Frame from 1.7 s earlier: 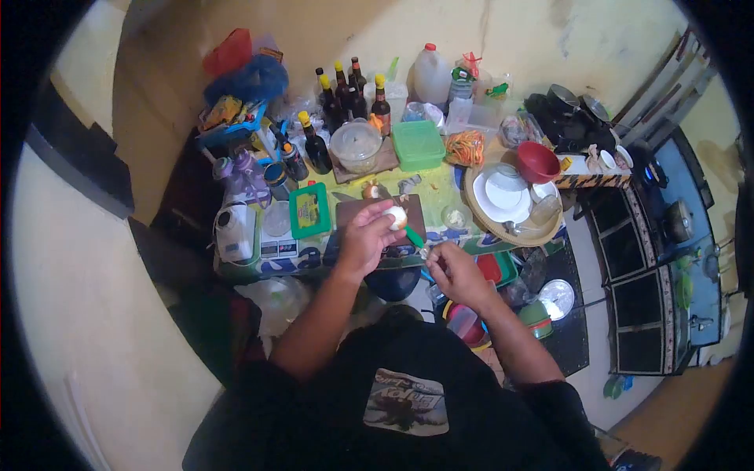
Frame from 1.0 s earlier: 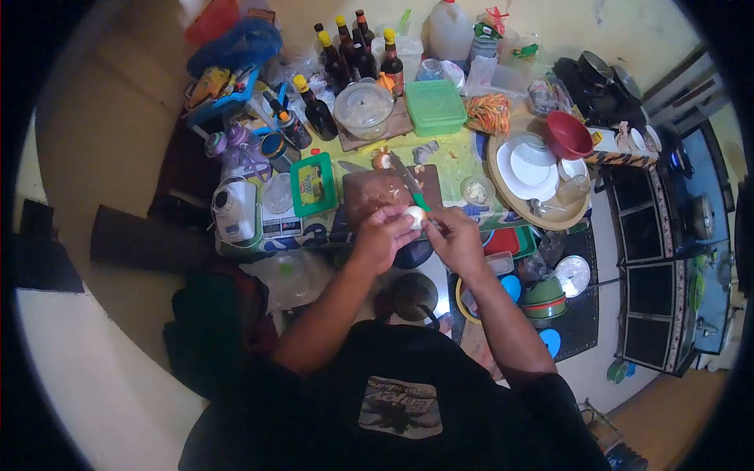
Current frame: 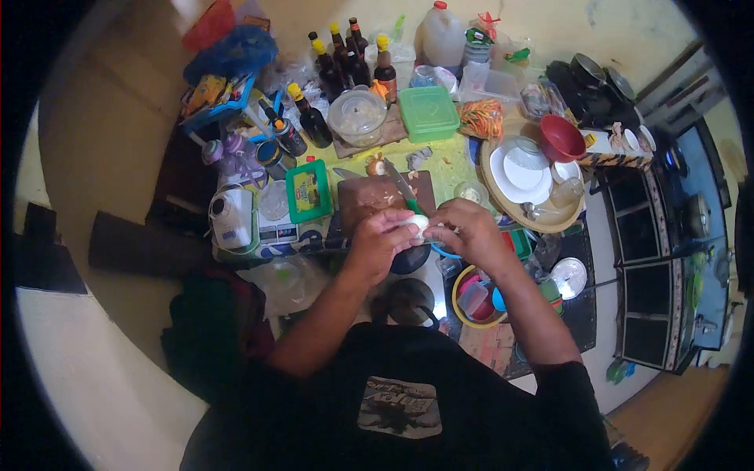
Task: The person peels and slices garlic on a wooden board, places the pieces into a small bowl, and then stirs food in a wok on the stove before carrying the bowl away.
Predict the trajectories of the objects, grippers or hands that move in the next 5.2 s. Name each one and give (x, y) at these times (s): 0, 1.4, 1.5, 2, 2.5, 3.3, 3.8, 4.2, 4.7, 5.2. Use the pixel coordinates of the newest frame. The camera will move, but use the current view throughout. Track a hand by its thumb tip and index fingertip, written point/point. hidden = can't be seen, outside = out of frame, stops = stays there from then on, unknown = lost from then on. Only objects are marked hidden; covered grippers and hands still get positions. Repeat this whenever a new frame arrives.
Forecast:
peeled white onion piece: (417, 227) (373, 209) stops
green-handled knife: (404, 190) (404, 190) (401, 187) (401, 186) (415, 188) (384, 218) (393, 213) (383, 217) (384, 223) (376, 217)
left hand: (413, 227)/(410, 213) (373, 208)/(374, 201) (371, 208)/(373, 200) (361, 212)/(367, 203) (365, 212)/(369, 205) (366, 213)/(366, 204) (365, 214)/(365, 205) (366, 212)/(370, 202) stops
right hand: (432, 235)/(437, 222) (418, 182)/(419, 175) (417, 198)/(417, 189) (415, 202)/(418, 189) (422, 216)/(427, 190) (398, 238)/(395, 218) (407, 235)/(402, 210) (400, 241)/(389, 214) (400, 256)/(397, 227) (398, 247)/(384, 218)

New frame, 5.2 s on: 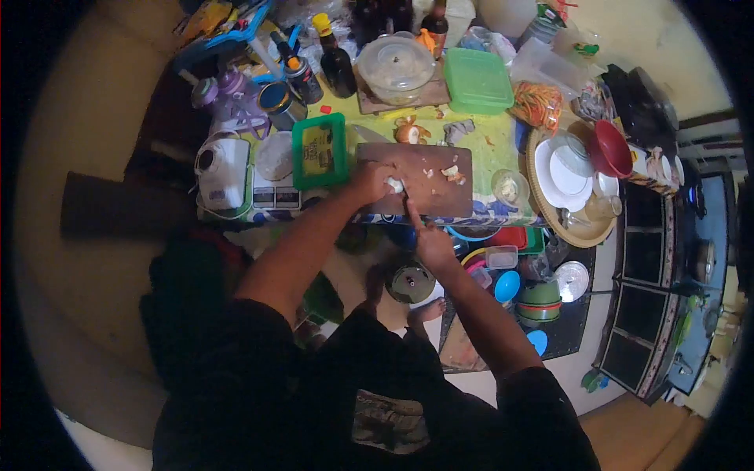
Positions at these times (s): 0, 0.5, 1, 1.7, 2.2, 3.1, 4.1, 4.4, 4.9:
green-handled knife: (408, 203) (410, 194) (405, 199) (403, 198) (400, 193) (400, 198) (391, 196) (388, 194) (413, 204)
left hand: (391, 189)/(399, 177) (391, 189)/(397, 177) (390, 190)/(393, 178) (389, 189)/(391, 177) (388, 188)/(388, 176) (384, 185)/(386, 182) (383, 185)/(382, 181) (381, 189)/(379, 183) (397, 196)/(401, 186)
right hand: (423, 237)/(413, 201) (423, 234)/(417, 196) (421, 231)/(411, 194) (419, 238)/(408, 200) (417, 226)/(406, 190) (416, 236)/(403, 197) (408, 220)/(397, 189) (409, 228)/(395, 193) (429, 241)/(416, 216)

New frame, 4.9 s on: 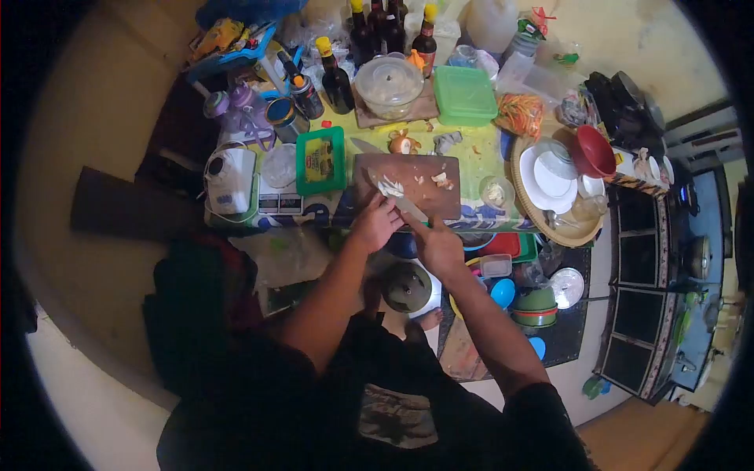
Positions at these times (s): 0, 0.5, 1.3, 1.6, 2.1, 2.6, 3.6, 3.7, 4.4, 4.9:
peeled white onion piece: (391, 187) (391, 187) (391, 187) (387, 186) (372, 230) hidden hidden hidden hidden hidden
green-handled knife: (404, 205) (409, 213) (442, 170) (440, 160) stops
small clear plastic bowl: (496, 192) (496, 192) (496, 192) (496, 192) (496, 192) (496, 192) (496, 192) (496, 192) (496, 192) (519, 360)
left hand: (390, 197)/(394, 190) (369, 184)/(402, 185) (364, 189)/(371, 192) (350, 195)/(358, 196) (359, 219)/(366, 215) (360, 227)/(370, 226) (512, 179)/(502, 183) (510, 180)/(501, 181) (500, 189)/(506, 183) (553, 375)/(560, 377)
right hand: (418, 236)/(406, 212) (428, 242)/(422, 223) (443, 189)/(442, 172) (394, 191)/(397, 174) (377, 207)/(373, 196) (368, 250)/(364, 244) (534, 383)/(542, 375) (531, 387)/(539, 380) (479, 424)/(487, 421) (543, 423)/(551, 419)

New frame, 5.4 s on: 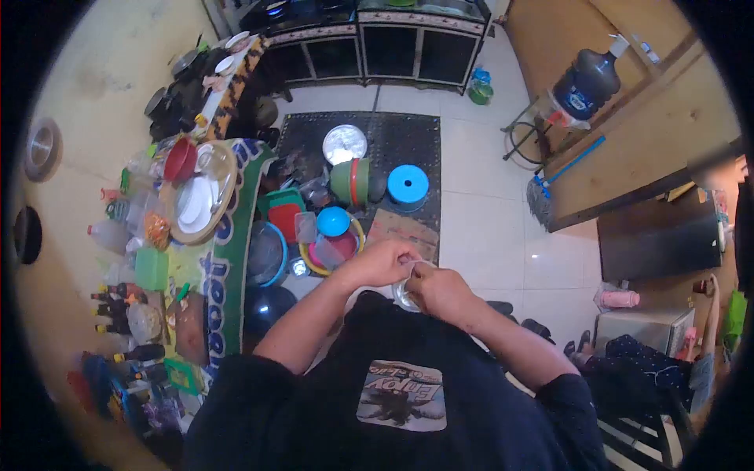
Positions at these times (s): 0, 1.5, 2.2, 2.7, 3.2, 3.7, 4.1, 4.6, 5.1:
small clear plastic bowl: (410, 291) (462, 59) (364, 33) (299, 33) (259, 53) (225, 73) (233, 60) (239, 53) (237, 54)
wire mesh strainer: hidden hidden hidden hidden hidden (227, 11) outside outside outside
left hand: (408, 270)/(418, 260) (464, 26)/(460, 22) outside (294, 1)/(281, 6) (252, 24)/(237, 36) (216, 39)/(207, 50) (224, 25)/(218, 36) (231, 19)/(224, 29) (232, 18)/(223, 27)
right hand: (420, 299)/(420, 294) (474, 23)/(465, 21) outside outside (202, 46)/(208, 50) (234, 11)/(232, 14) outside outside outside/(282, 1)

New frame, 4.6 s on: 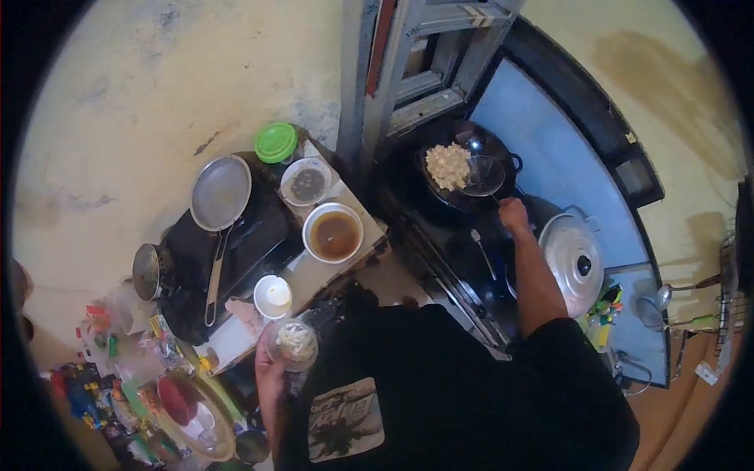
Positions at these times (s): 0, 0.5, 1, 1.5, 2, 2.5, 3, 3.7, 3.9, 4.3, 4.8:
wire mesh strainer: (482, 175) (473, 165) (476, 149) (478, 156) (476, 156) (485, 175) (474, 161) (480, 160) (477, 152) (481, 153) (486, 142)
right hand: (498, 206)/(500, 208) (486, 203)/(479, 200) (510, 195)/(510, 192) (520, 188)/(521, 189) (526, 172)/(525, 166) (497, 211)/(493, 208) (501, 199)/(500, 198) (519, 191)/(518, 189) (517, 179)/(516, 178) (524, 181)/(522, 179) (528, 176)/(523, 169)

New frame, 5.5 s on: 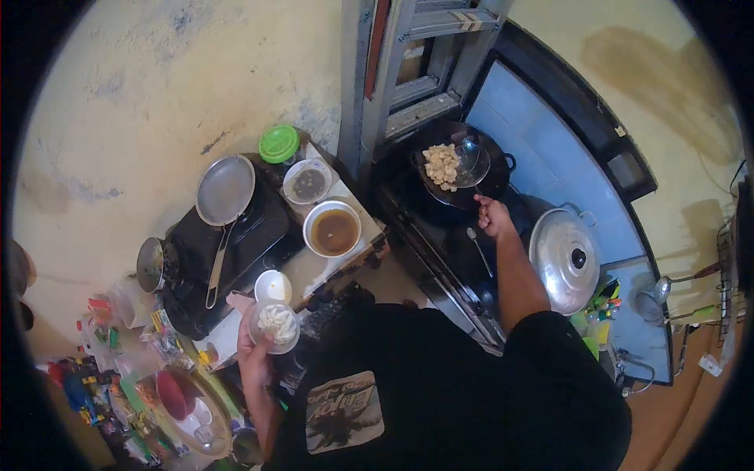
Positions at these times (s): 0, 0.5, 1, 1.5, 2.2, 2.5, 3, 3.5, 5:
small clear plastic bowl: (275, 326) (278, 323) (278, 324) (278, 325) (276, 333) (273, 329) (271, 333) (275, 334) (267, 354)
wire mesh strainer: (469, 166) (463, 152) (471, 157) (466, 160) (488, 153) (481, 149) (472, 164) (461, 163) (459, 162)
left hand: (271, 334)/(255, 306) (275, 330)/(260, 302) (272, 330)/(257, 302) (273, 333)/(258, 305) (271, 340)/(254, 313) (270, 336)/(254, 308) (268, 341)/(253, 313) (271, 340)/(258, 311) (261, 361)/(249, 334)
right hand: (481, 199)/(475, 197) (496, 201)/(493, 195) (503, 198)/(500, 193) (504, 195)/(501, 186) (514, 189)/(514, 184) (508, 187)/(506, 180) (508, 191)/(506, 183) (491, 184)/(489, 175) (487, 190)/(488, 187)

